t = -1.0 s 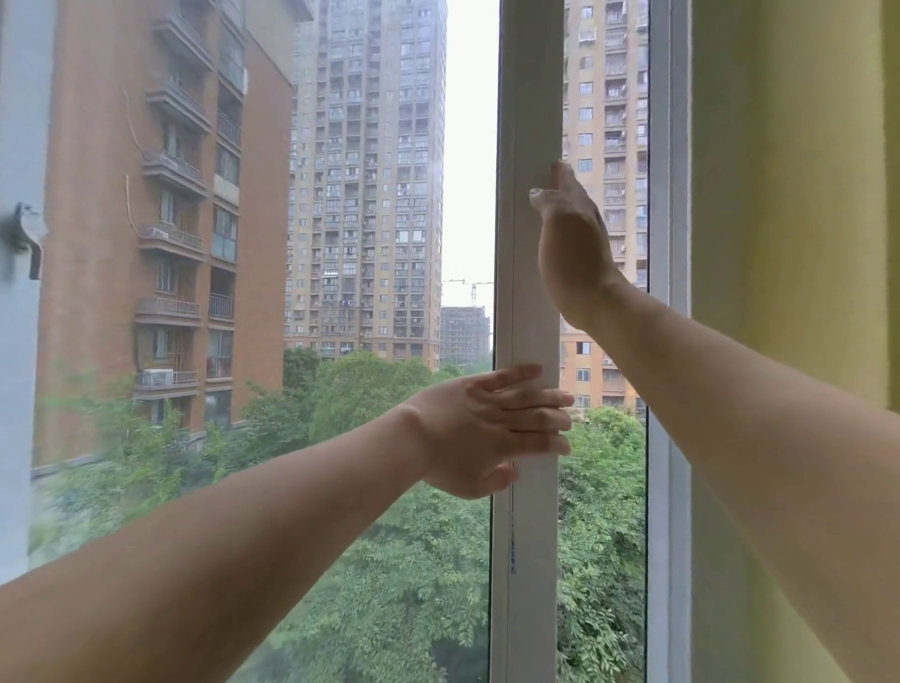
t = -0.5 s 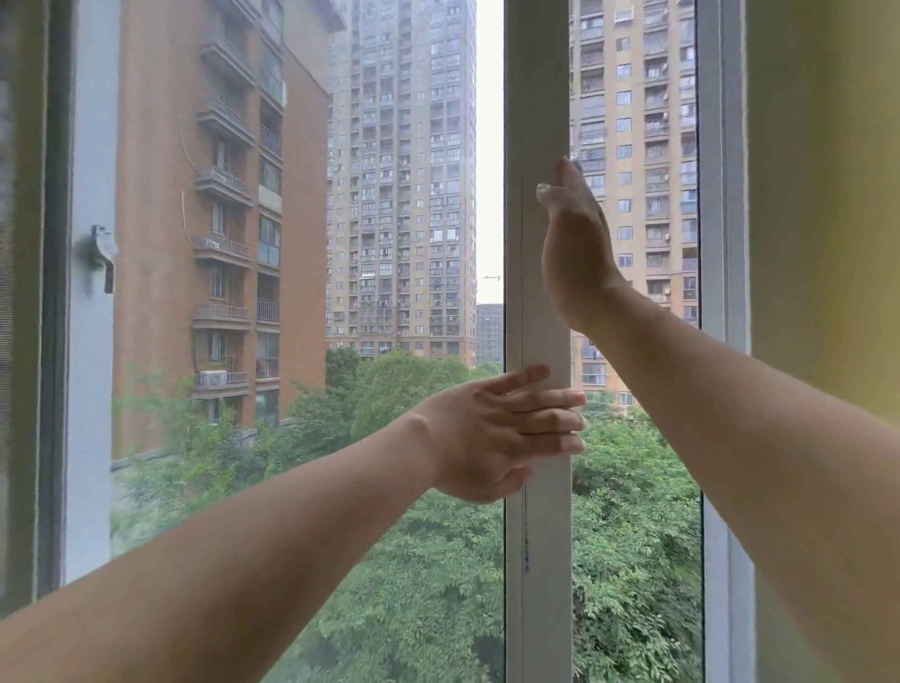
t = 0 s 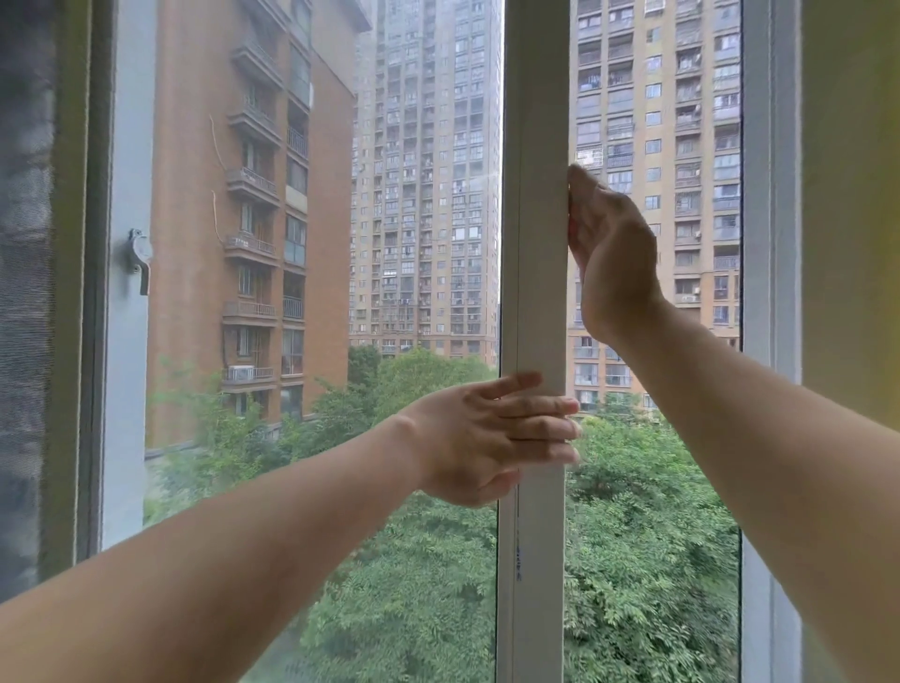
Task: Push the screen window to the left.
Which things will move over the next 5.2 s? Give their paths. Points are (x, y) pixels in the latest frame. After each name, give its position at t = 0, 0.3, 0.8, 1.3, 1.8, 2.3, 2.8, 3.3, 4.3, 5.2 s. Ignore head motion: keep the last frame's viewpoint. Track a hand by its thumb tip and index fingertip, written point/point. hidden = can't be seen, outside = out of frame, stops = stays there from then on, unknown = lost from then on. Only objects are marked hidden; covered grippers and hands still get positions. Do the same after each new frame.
gray-framed sliding screen window: (533, 335) (494, 335) (430, 333) (388, 342) (368, 349) (337, 348) (298, 349) (265, 349) (198, 347) (167, 345)
left hand: (530, 464)/(579, 442) (487, 462)/(536, 438) (419, 458)/(469, 426) (399, 475)/(430, 403) (387, 486)/(405, 403) (353, 488)/(371, 400) (297, 480)/(336, 400) (255, 469)/(299, 399) (181, 453)/(231, 395) (142, 441)/(194, 393)
right hand: (592, 203)/(542, 188) (554, 209)/(514, 186) (462, 225)/(448, 198) (408, 244)/(407, 209) (388, 260)/(388, 217) (349, 260)/(354, 222) (310, 265)/(318, 227) (279, 283)/(285, 245) (213, 292)/(218, 259) (175, 293)/(184, 263)

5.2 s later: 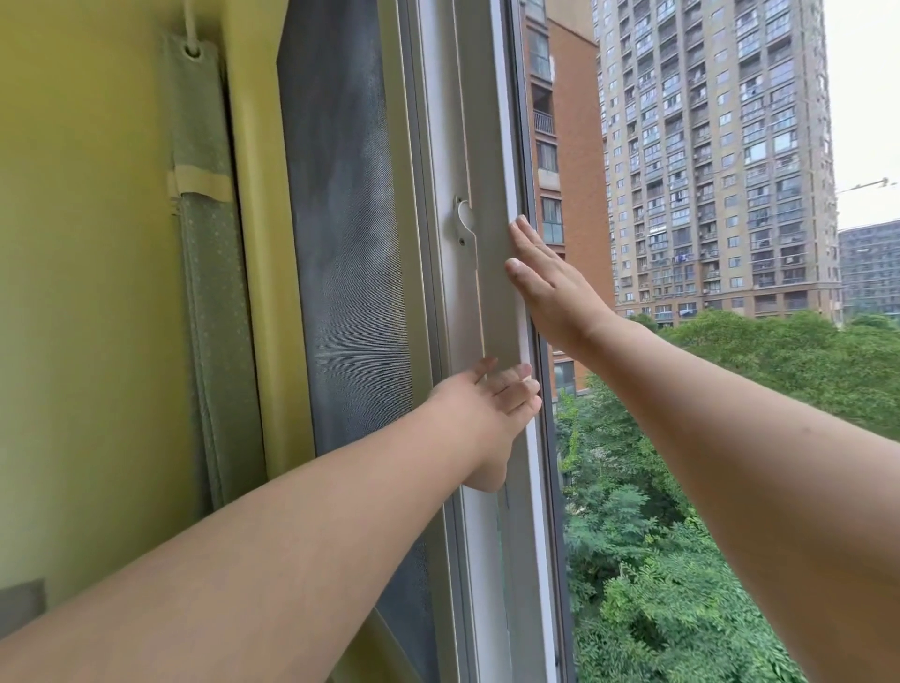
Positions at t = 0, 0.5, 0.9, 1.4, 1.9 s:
gray-framed sliding screen window: (509, 327) (497, 327) stops
left hand: (499, 446)/(542, 385) (485, 440)/(527, 383) (476, 435)/(519, 384) (473, 432)/(513, 382) (482, 437)/(515, 385)
right hand: (511, 260)/(512, 222) (489, 258)/(497, 228) (479, 264)/(490, 230) (471, 270)/(485, 233) (476, 281)/(492, 241)

